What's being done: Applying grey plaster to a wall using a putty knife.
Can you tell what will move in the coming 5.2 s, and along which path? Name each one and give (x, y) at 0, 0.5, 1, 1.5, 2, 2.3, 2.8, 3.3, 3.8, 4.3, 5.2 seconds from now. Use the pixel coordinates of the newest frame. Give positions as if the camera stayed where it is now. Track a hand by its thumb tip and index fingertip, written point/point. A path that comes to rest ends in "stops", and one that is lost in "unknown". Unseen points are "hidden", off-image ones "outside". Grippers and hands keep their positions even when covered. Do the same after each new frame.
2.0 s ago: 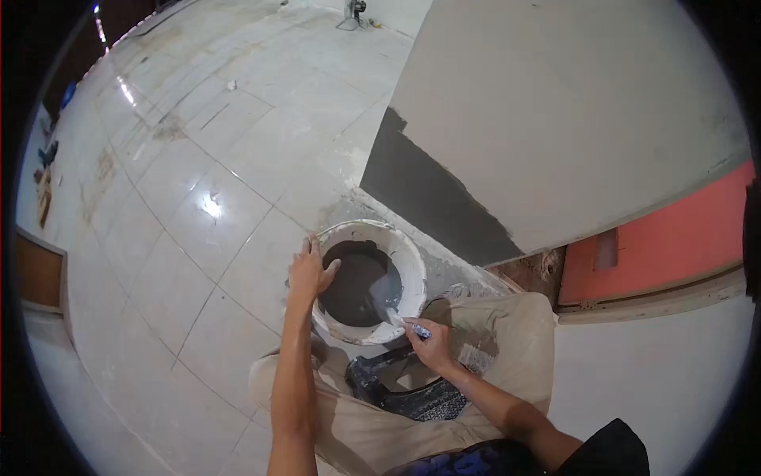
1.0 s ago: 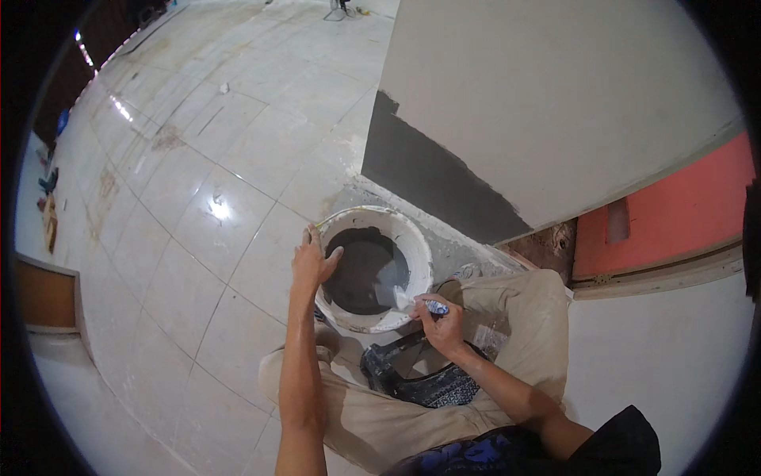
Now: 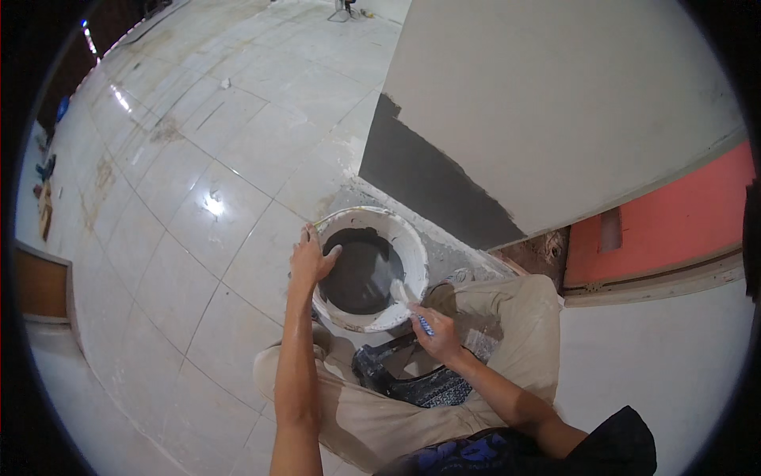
white paintbrush with blue-patterned handle: (411, 307) (404, 311) (411, 303) (394, 280) (407, 303) (406, 293) (412, 307) (412, 302) (409, 304) (413, 313) (422, 301)
right hand: (414, 320)/(413, 307) (408, 328)/(407, 320) (414, 319)/(418, 306) (400, 286)/(400, 273) (409, 304)/(408, 297) (413, 304)/(411, 294) (416, 311)/(414, 302) (417, 314)/(417, 301) (414, 310)/(412, 299) (414, 314)/(411, 301) (429, 303)/(423, 297)

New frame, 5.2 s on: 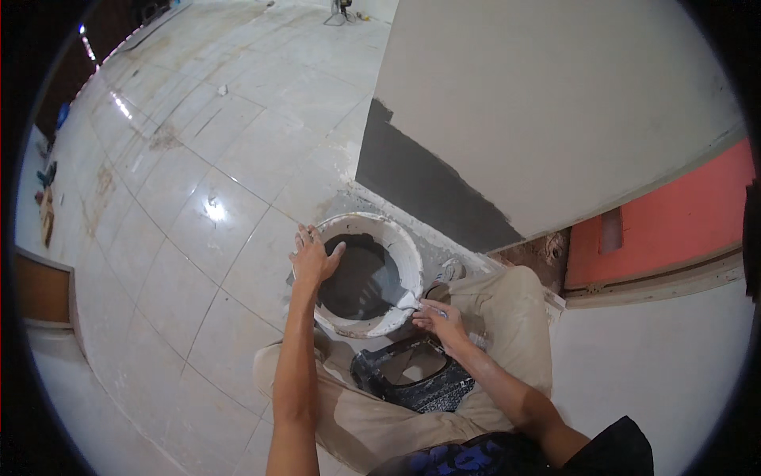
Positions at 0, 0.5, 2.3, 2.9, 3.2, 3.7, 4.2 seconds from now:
white paintbrush with blue-patterned handle: (417, 306) (386, 287) (375, 118) (375, 133) (377, 116) (384, 121) (384, 129)
left hand: (343, 246)/(309, 225) (323, 226)/(300, 211) (339, 216)/(324, 207) unknown
right hand: (423, 308)/(418, 302) (397, 307)/(389, 310) (373, 125)/(370, 125) (375, 137)/(370, 137) (379, 124)/(373, 123) (383, 127)/(378, 128) (384, 134)/(379, 137)

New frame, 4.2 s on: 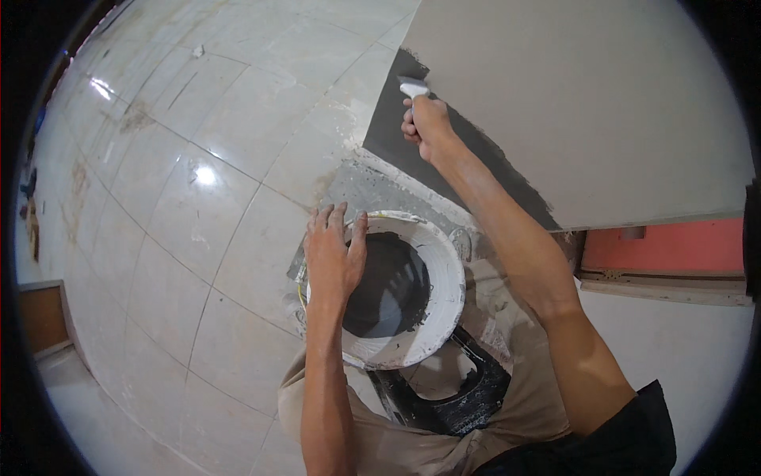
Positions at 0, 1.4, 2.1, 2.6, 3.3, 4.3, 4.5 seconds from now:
white paintbrush with blue-patterned handle: (414, 93) (404, 106) (412, 79) (402, 84) (403, 94) (408, 111) (413, 113)
right hand: (415, 100)/(406, 102) (404, 115)/(398, 116) (411, 88)/(403, 89) (406, 89)/(403, 84) (409, 103)/(403, 95) (413, 115)/(404, 116) (416, 116)/(408, 118)

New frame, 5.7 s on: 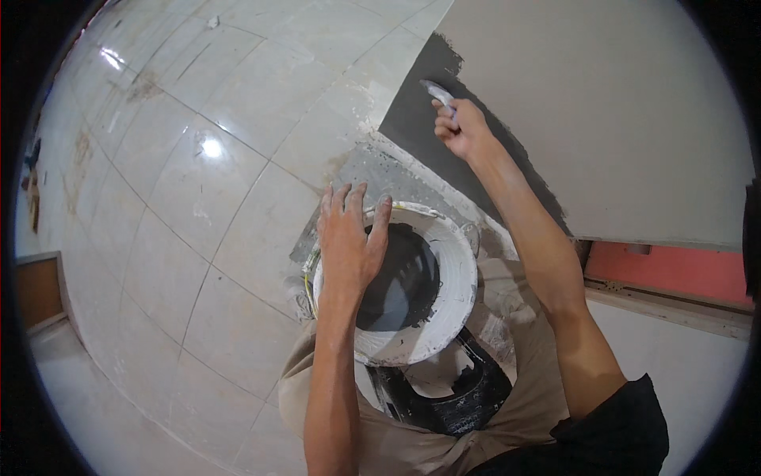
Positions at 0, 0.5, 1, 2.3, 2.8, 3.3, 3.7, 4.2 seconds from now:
white paintbrush with blue-patterned handle: (442, 98) (443, 93) (460, 86) (466, 74) (467, 79) (465, 83) (441, 121) (462, 89)
right hand: (444, 107)/(431, 105) (450, 101)/(439, 96) (468, 93)/(454, 95) (463, 93)/(449, 95) (458, 98)/(448, 101) (464, 94)/(455, 94) (452, 137)/(442, 144) (466, 97)/(461, 91)

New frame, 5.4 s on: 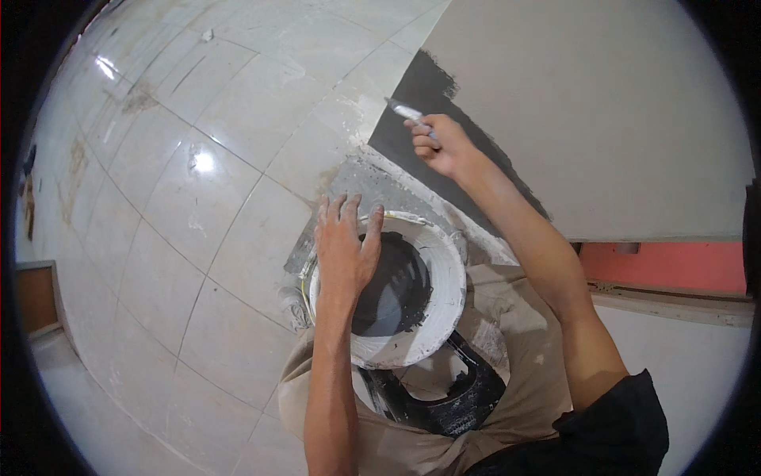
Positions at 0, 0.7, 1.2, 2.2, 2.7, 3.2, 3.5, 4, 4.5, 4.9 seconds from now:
white paintbrush with blue-patterned handle: (411, 115) (439, 69) (430, 76) (445, 104) (467, 58) (424, 113) (449, 75) (457, 81) (435, 78) (456, 37)
right hand: (420, 120)/(409, 122) (448, 80)/(434, 79) (438, 82)/(430, 81) (454, 112)/(442, 113) (473, 72)/(458, 71) (422, 123)/(420, 124) (451, 78)/(447, 72) (460, 76)/(449, 77) (442, 77)/(432, 79) (460, 43)/(448, 44)

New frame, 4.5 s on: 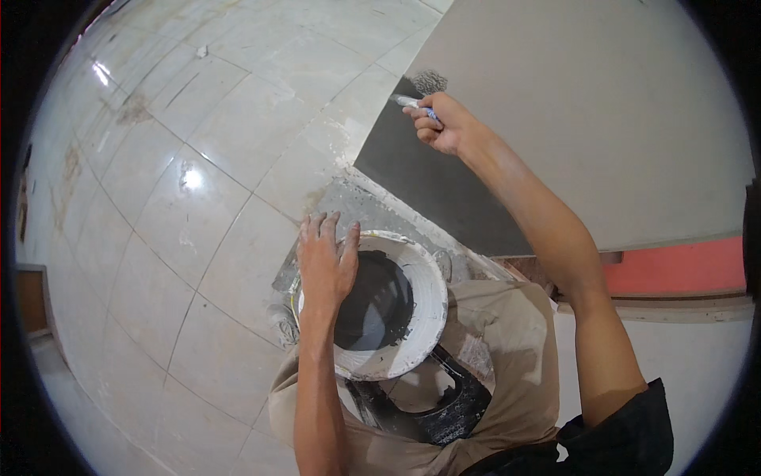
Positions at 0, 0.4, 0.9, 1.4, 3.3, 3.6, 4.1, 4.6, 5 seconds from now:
white paintbrush with blue-patterned handle: (414, 105) (432, 66) (427, 75) (429, 113) (422, 117) (407, 142) (421, 119) (402, 119) (426, 95)
right hand: (420, 104)/(411, 106) (436, 72)/(425, 73) (430, 75)/(417, 76) (436, 108)/(425, 112) (433, 121)/(420, 126) (412, 139)/(405, 142) (429, 126)/(416, 131) (411, 118)/(402, 120) (435, 98)/(422, 103)

